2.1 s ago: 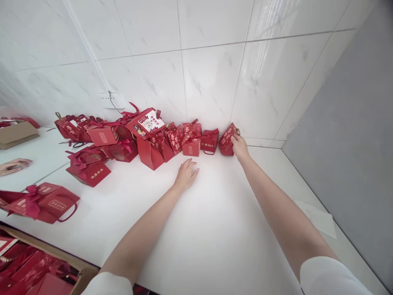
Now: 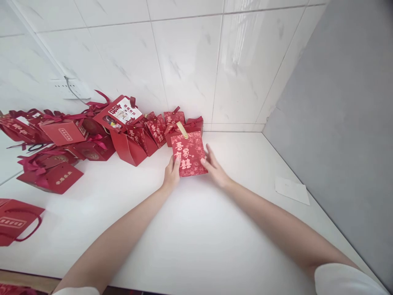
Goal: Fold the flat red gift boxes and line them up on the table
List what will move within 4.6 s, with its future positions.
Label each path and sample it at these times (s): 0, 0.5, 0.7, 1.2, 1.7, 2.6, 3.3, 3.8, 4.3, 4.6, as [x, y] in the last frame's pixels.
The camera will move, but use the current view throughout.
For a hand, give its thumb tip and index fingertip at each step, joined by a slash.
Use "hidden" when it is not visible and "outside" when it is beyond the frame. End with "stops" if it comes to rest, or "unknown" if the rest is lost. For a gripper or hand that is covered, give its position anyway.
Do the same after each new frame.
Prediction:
red floral gift box with gold strap: [189, 153] [191, 154] [194, 157] [192, 157] [196, 154] [196, 154] [191, 154] [197, 162] [197, 163] [193, 153]
left hand: [178, 158]/[181, 152] [176, 156]/[183, 152] [178, 157]/[183, 151] [177, 157]/[184, 152] [190, 167]/[191, 155] [188, 163]/[190, 155] [178, 153]/[187, 155] [182, 154]/[194, 166] [182, 154]/[194, 169] [183, 167]/[188, 156]
right hand: [201, 158]/[205, 141] [202, 168]/[197, 156] [204, 170]/[198, 156] [203, 165]/[197, 155] [207, 155]/[200, 155] [206, 158]/[200, 154] [201, 168]/[204, 145] [204, 162]/[201, 154] [201, 164]/[201, 156] [199, 172]/[196, 161]

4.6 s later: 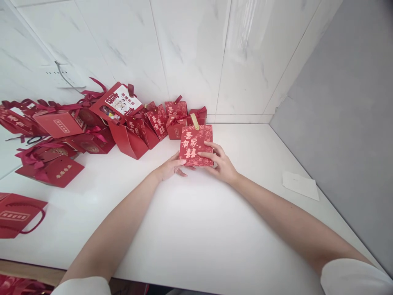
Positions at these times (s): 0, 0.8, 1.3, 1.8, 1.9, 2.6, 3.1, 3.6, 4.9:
red floral gift box with gold strap: [196, 146] [195, 149] [204, 152] [196, 152] [196, 152] [197, 143] [196, 148] [196, 147] [194, 154]
left hand: [186, 161]/[191, 149] [193, 160]/[192, 144] [203, 175]/[200, 148] [189, 157]/[192, 142] [189, 157]/[192, 142] [181, 150]/[185, 142] [181, 149]/[188, 143] [183, 150]/[188, 146] [178, 148]/[184, 142]
right hand: [203, 166]/[199, 154] [202, 167]/[202, 146] [203, 164]/[203, 141] [205, 164]/[203, 142] [206, 162]/[203, 142] [205, 157]/[209, 143] [208, 154]/[207, 153] [209, 150]/[209, 153] [208, 154]/[205, 153]

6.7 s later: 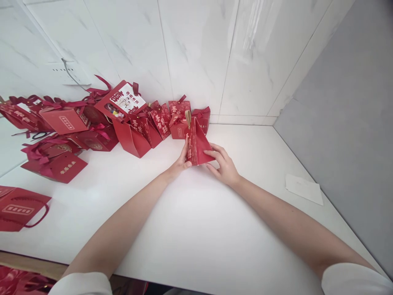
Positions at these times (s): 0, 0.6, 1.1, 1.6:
red floral gift box with gold strap: [198, 146] [200, 156] [199, 154] [204, 169]
left hand: [191, 162]/[191, 137] [201, 170]/[200, 144] [186, 155]/[194, 152] [203, 176]/[206, 159]

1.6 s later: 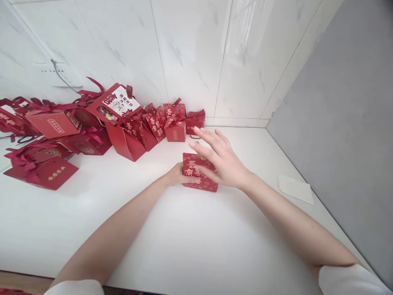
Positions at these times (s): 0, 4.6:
left hand: [199, 180]/[202, 162] [133, 134]/[115, 129]
right hand: [197, 165]/[188, 142] [205, 165]/[206, 155]

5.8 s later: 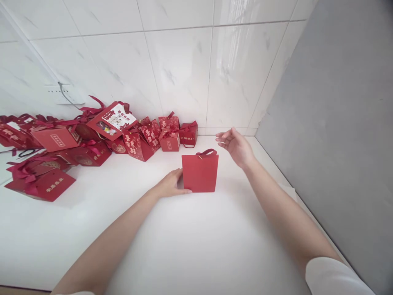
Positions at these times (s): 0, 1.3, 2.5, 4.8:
plain red gift box with window: [200, 172] [190, 154] [187, 156] [204, 166]
left hand: [192, 192]/[192, 173] [181, 167]/[179, 165] [179, 165]/[182, 158] [191, 175]/[188, 166]
right hand: [233, 128]/[224, 140] [219, 141]/[219, 135] [201, 164]/[198, 161] [212, 156]/[198, 156]

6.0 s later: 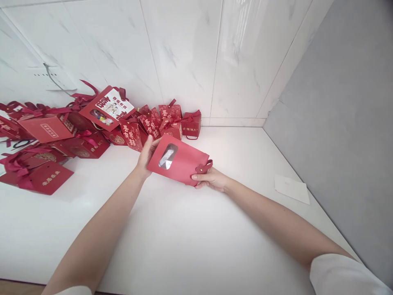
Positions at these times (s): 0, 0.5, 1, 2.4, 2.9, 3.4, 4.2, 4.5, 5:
plain red gift box with window: [178, 161] [184, 151] [183, 153] [186, 152] [185, 152] [185, 152] [185, 152] [194, 146] [195, 148]
left hand: [149, 135]/[166, 138] [165, 153]/[167, 142] [163, 151]/[170, 146] [170, 156]/[161, 136] [167, 157]/[164, 139] [158, 155]/[165, 140] [162, 156]/[163, 138] [160, 152]/[169, 148] [181, 158]/[177, 149]
right hand: [193, 175]/[188, 167] [191, 170]/[188, 166] [189, 173]/[187, 170] [187, 182]/[185, 178] [186, 181]/[187, 179] [187, 179]/[188, 181] [187, 179]/[189, 180] [209, 155]/[209, 156] [214, 150]/[219, 142]

